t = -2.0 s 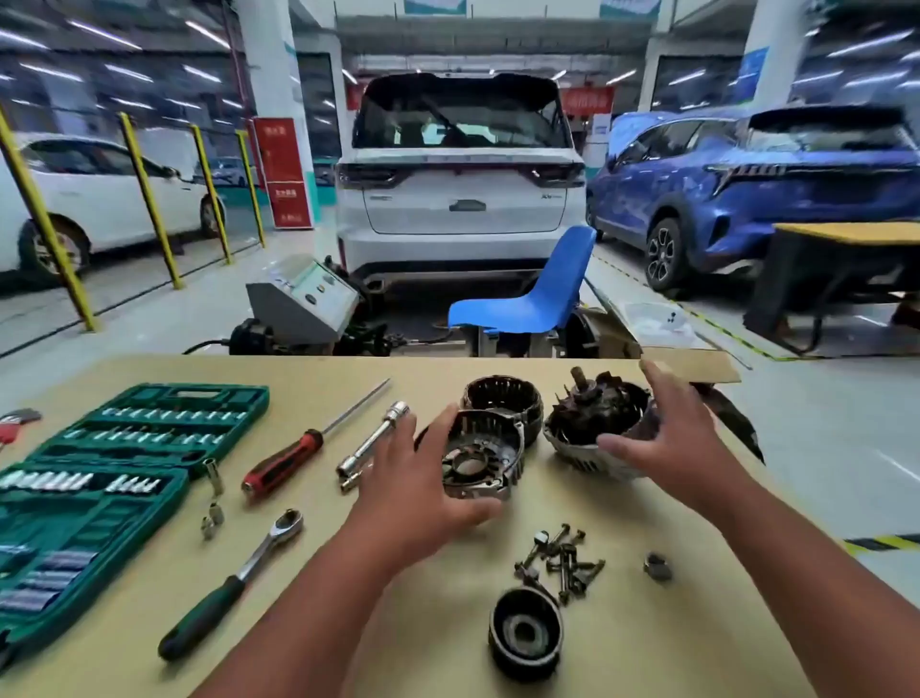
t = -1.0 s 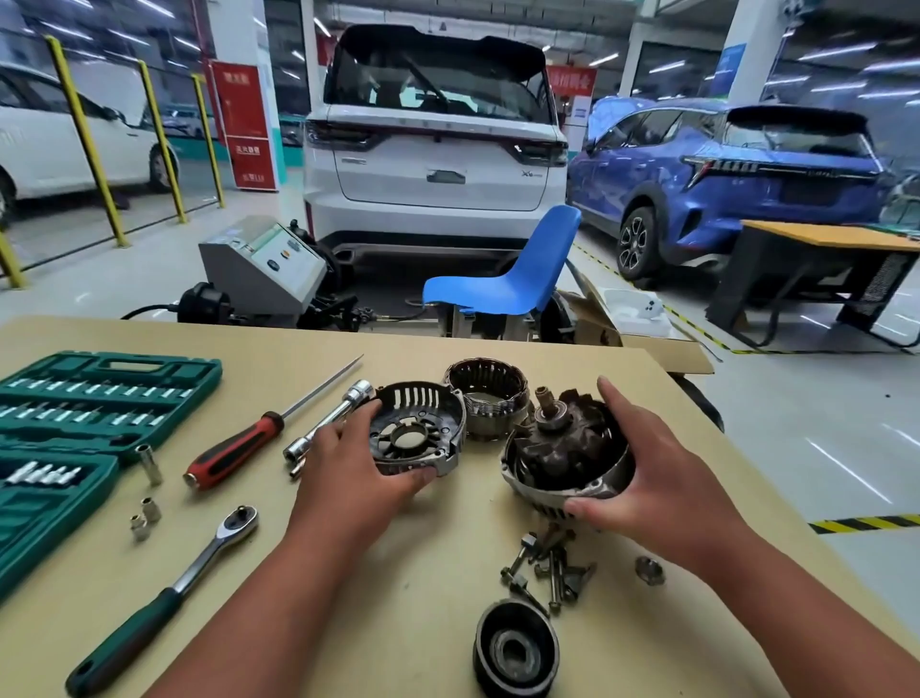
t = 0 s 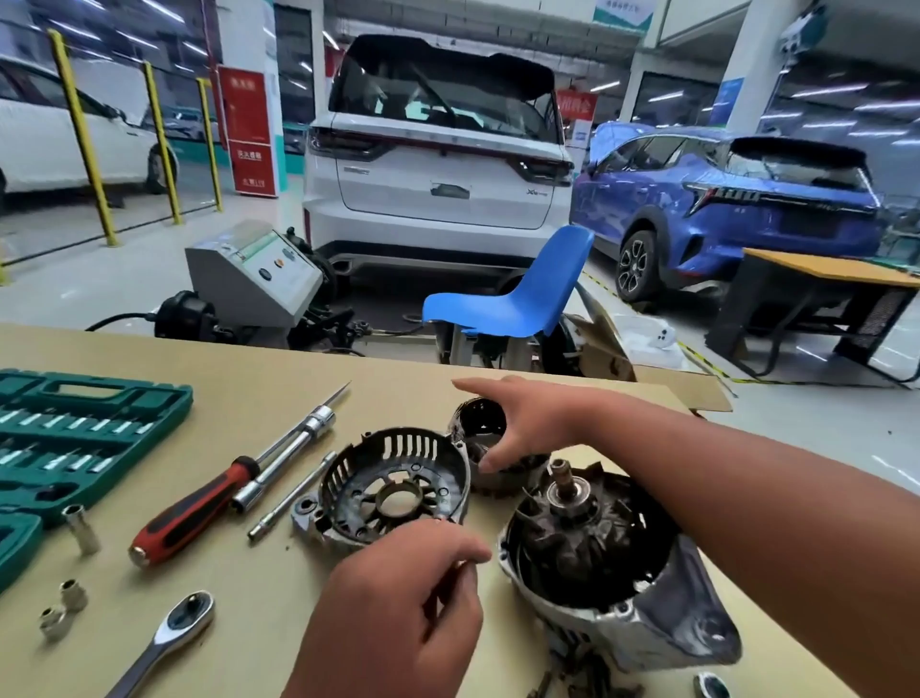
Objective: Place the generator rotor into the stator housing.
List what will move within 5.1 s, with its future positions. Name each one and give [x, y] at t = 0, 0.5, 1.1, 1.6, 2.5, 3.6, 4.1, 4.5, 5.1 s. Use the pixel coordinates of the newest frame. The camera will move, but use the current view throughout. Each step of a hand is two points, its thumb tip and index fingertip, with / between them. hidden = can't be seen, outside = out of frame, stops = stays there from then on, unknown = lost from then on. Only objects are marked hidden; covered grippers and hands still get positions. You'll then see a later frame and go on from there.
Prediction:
silver generator housing with rotor: [601, 561] [601, 561] [601, 561] [601, 561] [577, 520] [558, 522] [562, 524] [563, 523] [539, 538]
slotted generator end cover: [391, 489] [391, 489] [391, 489] [391, 489] [391, 489] [364, 466] [347, 493] [327, 492] [327, 492]
stator ring with copper windings: [492, 443] [593, 389] [574, 532] [595, 533] [566, 488] [543, 494] [547, 504] [551, 509] [535, 513]
left hand: [467, 570]/[490, 547] [528, 613]/[487, 622] [517, 614]/[464, 633] [511, 613]/[480, 630] [496, 576]/[496, 581] [403, 490]/[340, 422] [460, 515]/[446, 459] [489, 442]/[525, 463] [554, 525]/[505, 446]
right hand: [477, 469]/[455, 376] [575, 399]/[510, 283] [566, 563]/[462, 445] [602, 487]/[587, 366] [632, 438]/[605, 463] [621, 449]/[593, 455] [614, 450]/[591, 452] [614, 455]/[593, 452] [570, 470]/[545, 479]

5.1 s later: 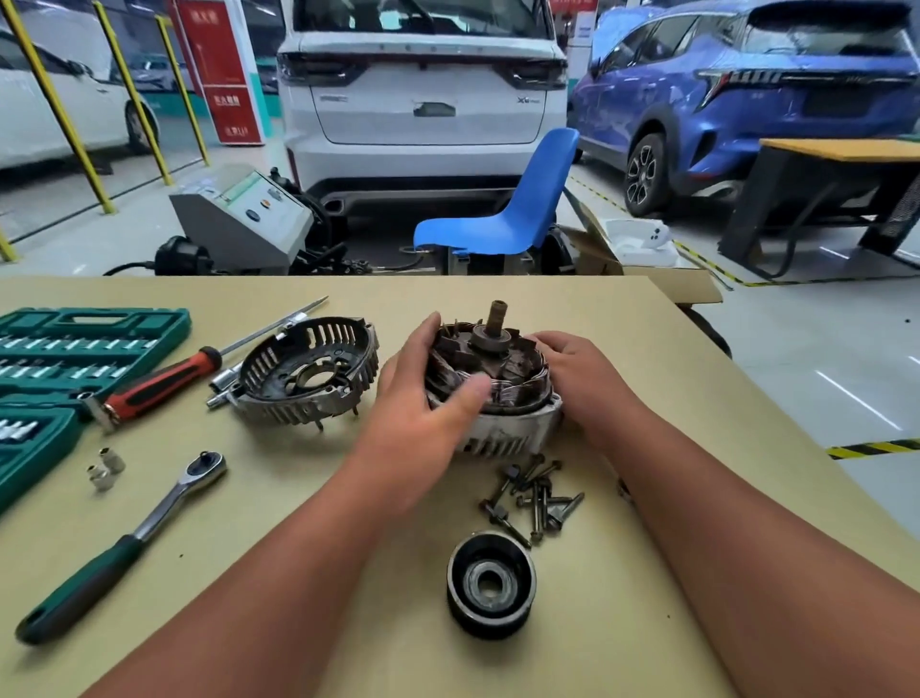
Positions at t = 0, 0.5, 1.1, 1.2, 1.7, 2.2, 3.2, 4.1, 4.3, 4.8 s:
silver generator housing with rotor: [492, 391] [482, 386] [475, 384] [472, 383] [492, 399] [490, 407] [478, 401] [466, 392] [465, 390] [456, 392]
stator ring with copper windings: [489, 373] [479, 361] [473, 358] [471, 357] [490, 382] [488, 389] [476, 380] [467, 369] [462, 366] [451, 369]
steel housing bolt: [565, 508] [565, 508] [591, 429] [599, 397] [559, 372] [555, 416] [540, 386] [519, 392] [521, 385] [512, 388]
steel housing bolt: hidden hidden hidden hidden [555, 489] [555, 489] [555, 489] [555, 489] [555, 489] [575, 443]
left hand: [486, 362]/[448, 309] [437, 343]/[442, 317] [426, 355]/[430, 314] [423, 361]/[428, 323] [458, 366]/[458, 337] [441, 382]/[448, 341] [422, 371]/[435, 334] [412, 364]/[429, 324] [402, 363]/[422, 328] [395, 370]/[417, 335]
right hand: [527, 340]/[506, 352] [544, 463]/[550, 463] [586, 442]/[580, 446] [609, 402]/[596, 403] [555, 343]/[566, 352] [550, 377]/[565, 385] [553, 359]/[536, 377] [529, 394]/[536, 393] [558, 415]/[580, 425] [566, 449]/[579, 452]

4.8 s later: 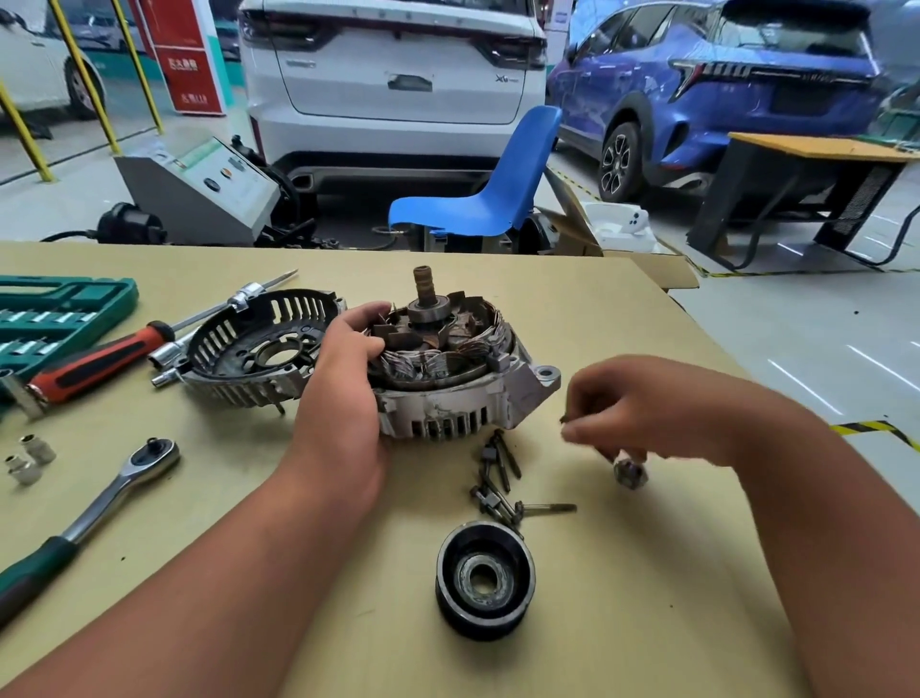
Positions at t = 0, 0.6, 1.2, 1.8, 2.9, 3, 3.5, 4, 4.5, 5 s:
silver generator housing with rotor: [443, 370] [466, 395] [469, 395] [469, 395] [470, 394] [469, 394] [472, 394] [460, 377] [445, 366] [450, 365]
stator ring with copper windings: [437, 345] [461, 381] [464, 382] [464, 381] [465, 382] [464, 381] [469, 382] [457, 355] [442, 344] [448, 343]
steel housing bolt: [505, 366] [480, 461] [483, 460] [484, 460] [486, 458] [483, 459] [490, 458] [494, 385] [484, 371] [505, 367]
steel housing bolt: [572, 425] [592, 322] [560, 350] [562, 357] [556, 347] [554, 349] [558, 353] [524, 317] [495, 303] [492, 299]
steel housing bolt: hidden hidden hidden hidden hidden hidden hidden [479, 511] [469, 507] [529, 484]
left hand: [375, 346]/[399, 308] [387, 368]/[418, 317] [390, 364]/[420, 318] [392, 366]/[425, 318] [393, 364]/[424, 318] [391, 366]/[424, 318] [394, 365]/[425, 319] [386, 341]/[394, 306] [367, 341]/[382, 301] [379, 336]/[397, 300]
right hand: [560, 432]/[574, 435] [592, 296]/[579, 295] [573, 338]/[544, 342] [547, 371]/[552, 362] [553, 364]/[551, 356] [567, 338]/[554, 333] [552, 344]/[546, 354] [573, 416]/[576, 432] [471, 506]/[466, 485] [517, 472]/[505, 463]

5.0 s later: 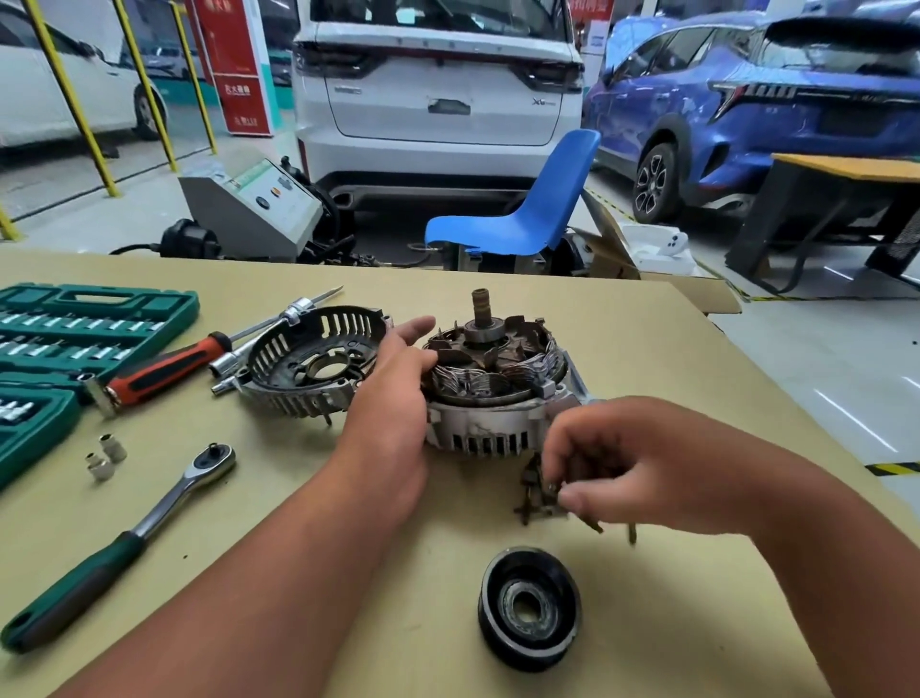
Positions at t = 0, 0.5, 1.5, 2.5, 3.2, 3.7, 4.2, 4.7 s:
silver generator housing with rotor: [493, 386] [531, 381] [531, 394] [534, 396] [530, 394] [530, 394] [529, 395] [540, 393]
stator ring with copper windings: [492, 364] [531, 354] [524, 366] [534, 372] [528, 368] [529, 368] [528, 367] [544, 369]
steel housing bolt: [548, 390] [605, 363] hidden hidden hidden hidden hidden hidden
steel housing bolt: [578, 511] [649, 357] [547, 390] [544, 398] [545, 387] [542, 386] [539, 387] [514, 394]
left hand: [425, 356]/[444, 321] [472, 361]/[465, 326] [516, 406]/[496, 330] [514, 402]/[495, 328] [511, 404]/[496, 326] [511, 404]/[496, 326] [512, 405]/[501, 325] [496, 393]/[488, 332]
right hand: [564, 498]/[551, 488] [641, 333]/[634, 316] [566, 378]/[565, 367] [581, 372]/[577, 368] [566, 394]/[537, 379] [547, 387]/[539, 370] [548, 386]/[543, 379] [601, 407]/[606, 429]

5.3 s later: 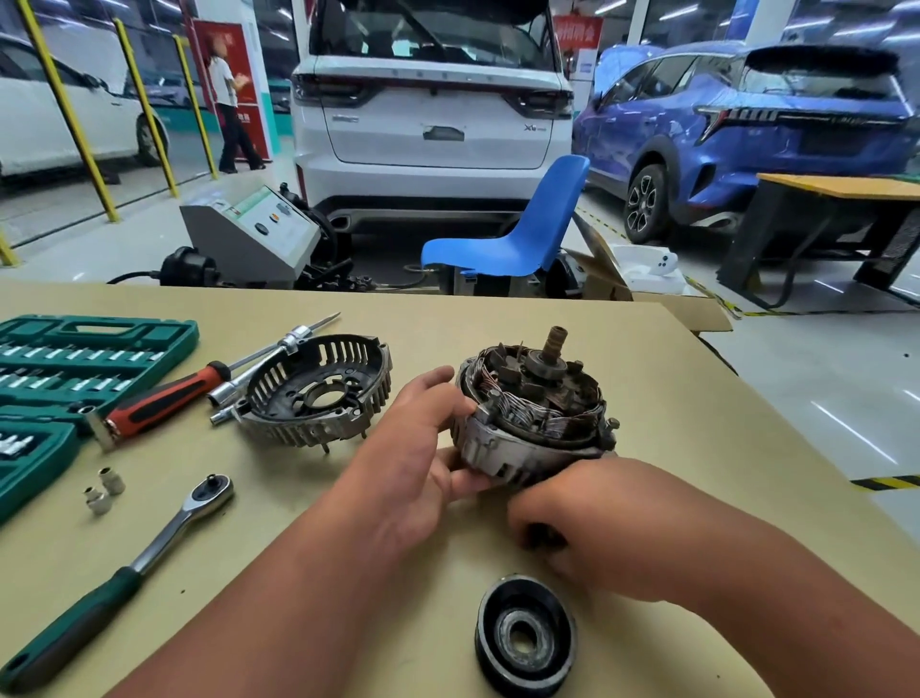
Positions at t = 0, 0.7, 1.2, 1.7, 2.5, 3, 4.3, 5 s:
silver generator housing with rotor: [535, 414] [517, 407] [513, 409] [519, 410] [541, 432] [536, 443] stops
stator ring with copper windings: [536, 397] [515, 383] [509, 383] [514, 383] [544, 417] [537, 443] stops
steel housing bolt: [612, 427] [584, 390] [578, 392] [581, 385] [620, 468] [608, 508] stops
steel housing bolt: [482, 416] [463, 406] [451, 406] [465, 418] [488, 437] [479, 487] stops
steel housing bolt: [524, 523] [524, 523] [524, 523] [565, 420] [619, 288] [519, 326] [476, 354] [481, 352]
left hand: [469, 413]/[468, 369] [454, 407]/[469, 376] [458, 407]/[471, 380] [453, 404]/[463, 398] [469, 437]/[487, 374] [514, 410]/[491, 363] stops
right hand: [545, 539]/[520, 521] [524, 508]/[491, 487] [625, 396]/[624, 393] outside [636, 283]/[631, 272] [526, 327]/[516, 310] [469, 347]/[474, 353] [480, 337]/[476, 355]

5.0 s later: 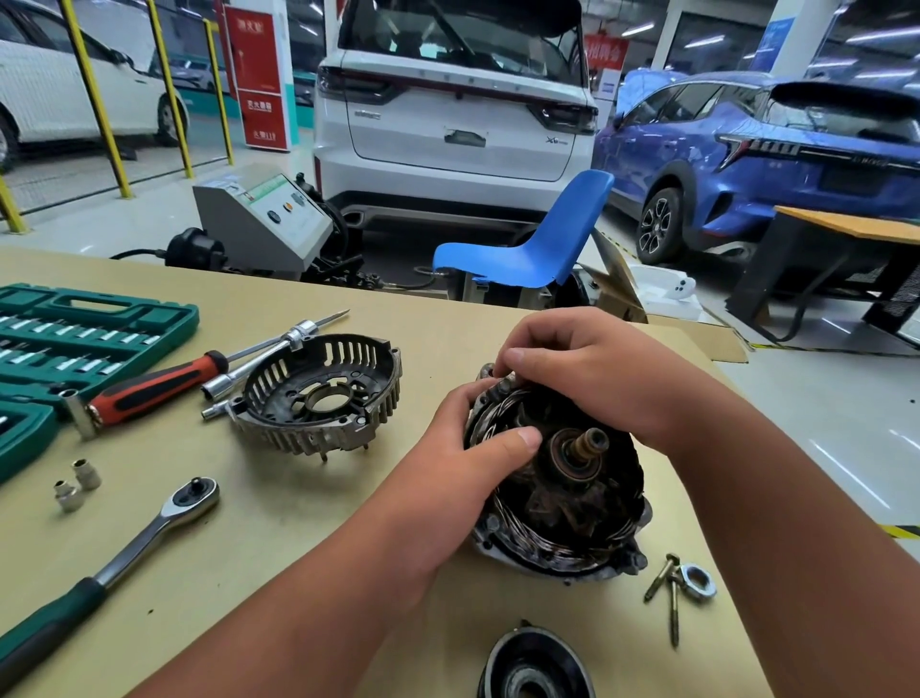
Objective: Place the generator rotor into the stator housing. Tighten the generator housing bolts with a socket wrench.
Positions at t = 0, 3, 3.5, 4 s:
steel housing bolt: [489, 525] hidden hidden [510, 521]
deep chrome socket: [80, 414] [103, 251] hidden hidden
right hand: [505, 353]/[499, 373] [147, 226]/[121, 262] unknown

